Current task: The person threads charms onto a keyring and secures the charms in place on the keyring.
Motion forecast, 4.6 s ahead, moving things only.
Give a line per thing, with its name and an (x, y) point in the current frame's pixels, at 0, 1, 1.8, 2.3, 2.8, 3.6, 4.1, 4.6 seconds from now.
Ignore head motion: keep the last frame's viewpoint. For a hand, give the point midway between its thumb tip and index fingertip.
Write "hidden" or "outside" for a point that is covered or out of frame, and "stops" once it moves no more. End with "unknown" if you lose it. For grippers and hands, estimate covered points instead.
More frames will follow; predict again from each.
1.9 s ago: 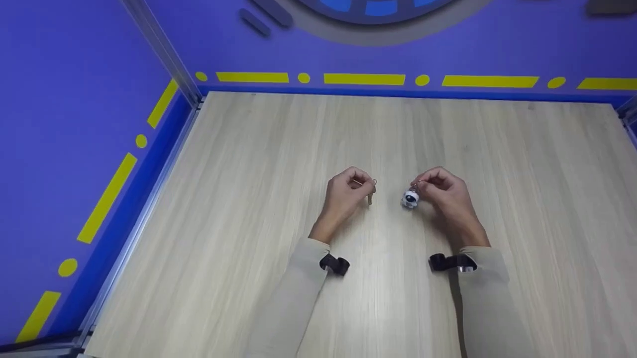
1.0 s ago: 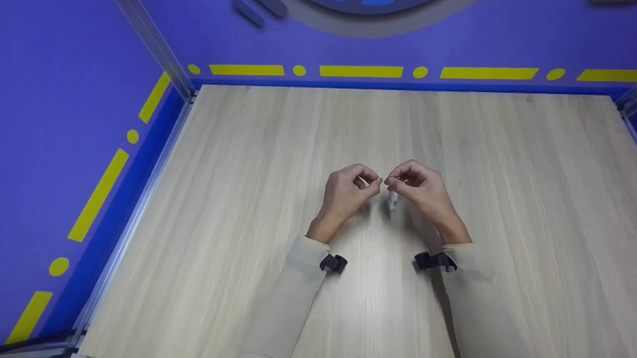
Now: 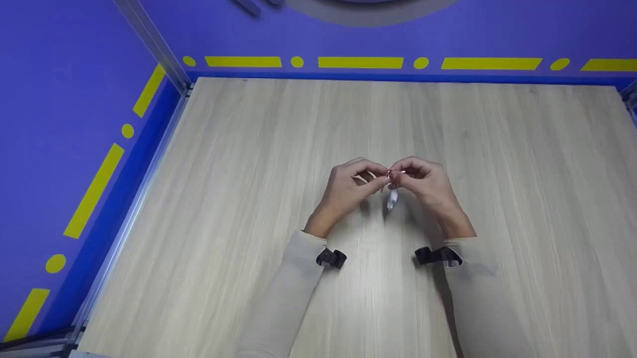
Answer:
white astronaut charm with clasp: (392, 199) (388, 196) (387, 200) (384, 201) (386, 194) (387, 183) stops

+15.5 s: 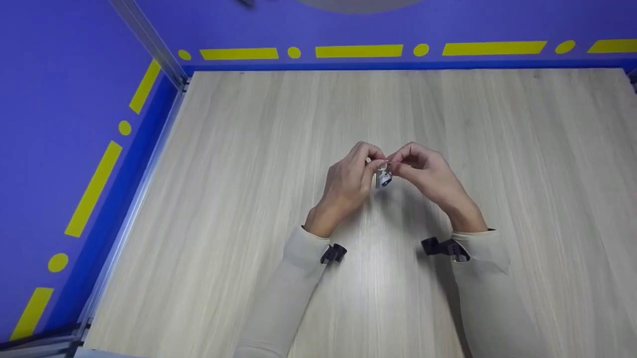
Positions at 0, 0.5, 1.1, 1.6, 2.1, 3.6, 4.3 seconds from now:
small silver key on a keyring: (378, 177) (376, 175) (371, 167) (370, 170) (366, 165) (363, 180) (366, 180)
white astronaut charm with clasp: (385, 178) (382, 176) (395, 164) (404, 156) (401, 161) (390, 176) (392, 178)
left hand: (384, 163) (384, 160) (377, 154) (376, 159) (371, 162) (364, 175) (367, 176)

